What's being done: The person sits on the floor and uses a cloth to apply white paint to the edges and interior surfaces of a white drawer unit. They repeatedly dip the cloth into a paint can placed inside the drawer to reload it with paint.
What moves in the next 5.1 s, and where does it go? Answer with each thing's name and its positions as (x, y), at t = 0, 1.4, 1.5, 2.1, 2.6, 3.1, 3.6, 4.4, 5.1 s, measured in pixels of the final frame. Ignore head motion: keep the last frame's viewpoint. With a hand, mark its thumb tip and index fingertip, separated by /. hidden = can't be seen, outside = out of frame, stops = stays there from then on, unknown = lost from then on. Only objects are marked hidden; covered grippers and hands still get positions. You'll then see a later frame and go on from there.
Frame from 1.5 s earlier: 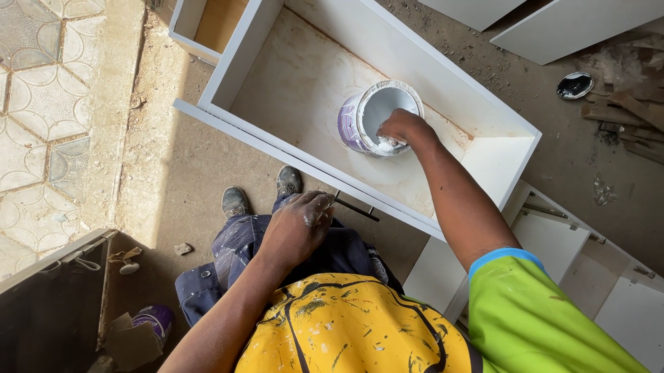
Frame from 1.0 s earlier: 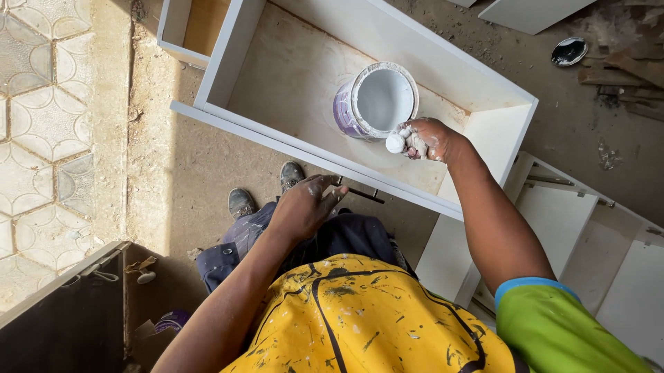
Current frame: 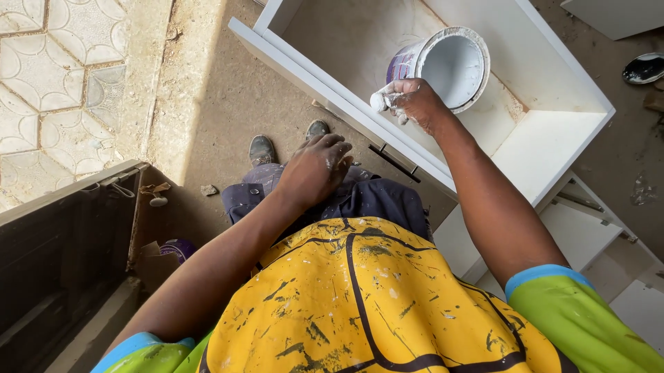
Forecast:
paint-soaked white cloth wad: (387, 102) (321, 63) (291, 35) (404, 124) (440, 150) (267, 7) (378, 99) (530, 204) (529, 228)
left hand: (348, 163)/(348, 150) (318, 129)/(318, 123) (313, 134)/(312, 129) (314, 119)/(315, 115) (316, 128)/(314, 123) (282, 135)/(279, 140) (316, 132)/(316, 125) (358, 148)/(355, 141) (373, 188)/(371, 167)
right hand: (385, 99)/(383, 96) (317, 62)/(323, 66) (291, 39)/(293, 39) (408, 128)/(407, 120) (438, 158)/(445, 140) (273, 13)/(276, 13) (380, 109)/(381, 101) (530, 213)/(530, 218) (525, 227)/(529, 221)

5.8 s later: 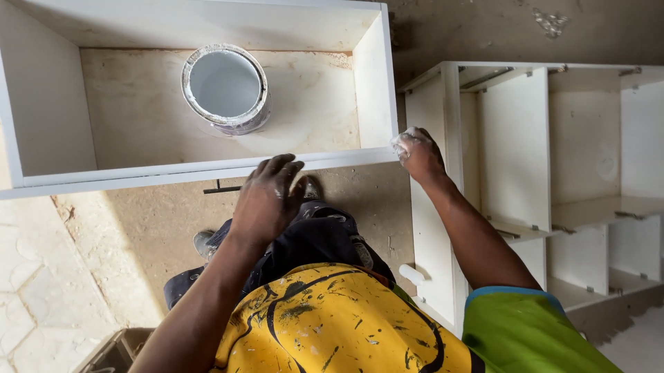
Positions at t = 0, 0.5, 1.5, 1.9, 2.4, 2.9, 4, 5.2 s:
paint-soaked white cloth wad: (404, 143) (397, 66) (402, 63) (437, 105) (350, 243) (373, 301) (395, 339) (411, 313)
left hand: (303, 182)/(302, 166) (360, 175)/(359, 167) (352, 177)/(348, 171) (367, 196)/(364, 189) (302, 294)/(303, 279) (278, 348)/(307, 334) outside/(340, 343) outside/(352, 327)
right hand: (400, 152)/(396, 147) (392, 64)/(392, 65) (399, 52)/(398, 60) (438, 88)/(433, 96) (358, 231)/(351, 243) (384, 292)/(375, 287) (390, 348)/(389, 324) (415, 311)/(410, 298)

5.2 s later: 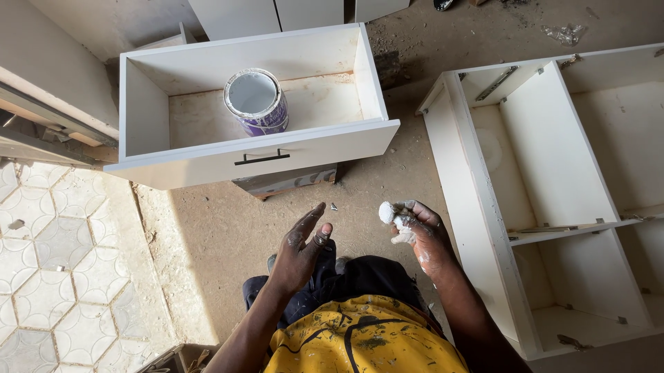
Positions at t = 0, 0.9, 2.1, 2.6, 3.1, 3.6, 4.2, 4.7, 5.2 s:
paint-soaked white cloth wad: (395, 221) (385, 209) (245, 222) (238, 214) (225, 198) (248, 146) (274, 99) (301, 105) (336, 112)
left hand: (330, 223)/(325, 205) (316, 202)/(332, 191) (101, 170)/(148, 178) (68, 177)/(124, 181) (72, 160)/(120, 157) (96, 114)/(131, 119) (237, 99)/(246, 128) (249, 95)/(255, 126) (247, 96)/(236, 116)
right hand: (397, 216)/(393, 209) (385, 205)/(379, 200) (247, 216)/(245, 214) (241, 210)/(237, 207) (229, 191)/(228, 190) (246, 141)/(246, 137) (273, 93)/(273, 93) (301, 98)/(300, 100) (340, 110)/(338, 106)

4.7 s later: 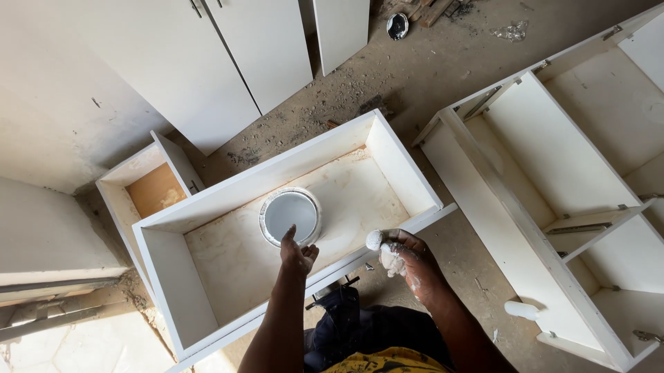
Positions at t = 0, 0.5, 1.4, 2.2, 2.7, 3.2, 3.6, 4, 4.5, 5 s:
purple and white paint can: (290, 219) (289, 220) (285, 211) (438, 292) (500, 364) (590, 335) (627, 337) stops
paint-soaked white cloth wad: (385, 250) (430, 250) (532, 252) (568, 322) (590, 369) (549, 304) (568, 307) (588, 311) (617, 328) (611, 328)
left hand: (292, 224)/(298, 246) (295, 231)/(285, 252) (263, 239)/(254, 224) outside/(399, 322) outside outside/(557, 347) outside/(605, 353) outside/(593, 350) outside/(602, 349) outside/(598, 349)
right hand: (385, 244)/(379, 241) (437, 250)/(425, 240) (549, 249)/(542, 242) (573, 315)/(566, 309) outside/(574, 355) (559, 303)/(546, 298) (527, 272)/(524, 267) (580, 307)/(574, 303) (615, 329)/(606, 325) (603, 321)/(596, 326)

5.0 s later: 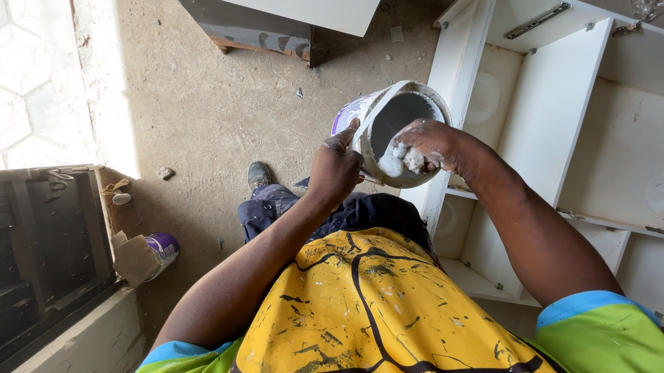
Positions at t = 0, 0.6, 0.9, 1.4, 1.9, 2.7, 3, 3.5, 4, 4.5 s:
purple and white paint can: (393, 134) (400, 127) (406, 124) (411, 123) (404, 114) (422, 102) (418, 99) (387, 86) (364, 80) (366, 85)
paint-soaked white cloth wad: (402, 160) (412, 150) (409, 153) (415, 149) (394, 150) (428, 132) (439, 123) (400, 96) (385, 71) (379, 50)
left hand: (358, 157)/(361, 118) (366, 152)/(368, 112) (372, 148)/(375, 109) (373, 146)/(377, 108) (365, 137)/(371, 103) (393, 128)/(380, 100) (399, 123)/(389, 115) (374, 106)/(368, 100) (355, 93)/(352, 94) (339, 36)/(338, 31)
right hand: (401, 147)/(393, 153) (407, 137)/(405, 147) (405, 133)/(407, 146) (406, 132)/(412, 144) (390, 130)/(390, 144) (438, 119)/(429, 121) (442, 115)/(437, 114) (399, 94)/(399, 94) (385, 67)/(384, 62) (381, 45)/(378, 43)

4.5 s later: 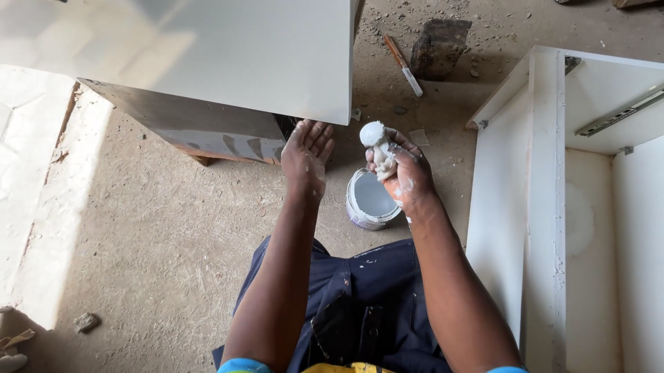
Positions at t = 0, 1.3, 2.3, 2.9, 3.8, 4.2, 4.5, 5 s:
paint-soaked white cloth wad: (379, 145) (365, 131) (363, 151) (377, 10) (367, 164) (395, 179) (399, 179) (395, 184)
left hand: (302, 124)/(310, 120) (314, 165)/(322, 153) (316, 166)/(321, 154) (309, 167)/(321, 153) (337, 179)/(332, 174) (363, 214)/(360, 212) (364, 219)/(365, 219) (375, 225)/(369, 227)
right hand: (380, 136)/(376, 134) (360, 121)/(358, 121) (365, 146)/(362, 146) outside (364, 158)/(362, 156) (391, 167)/(398, 176) (394, 168)/(400, 176) (395, 170)/(395, 178)

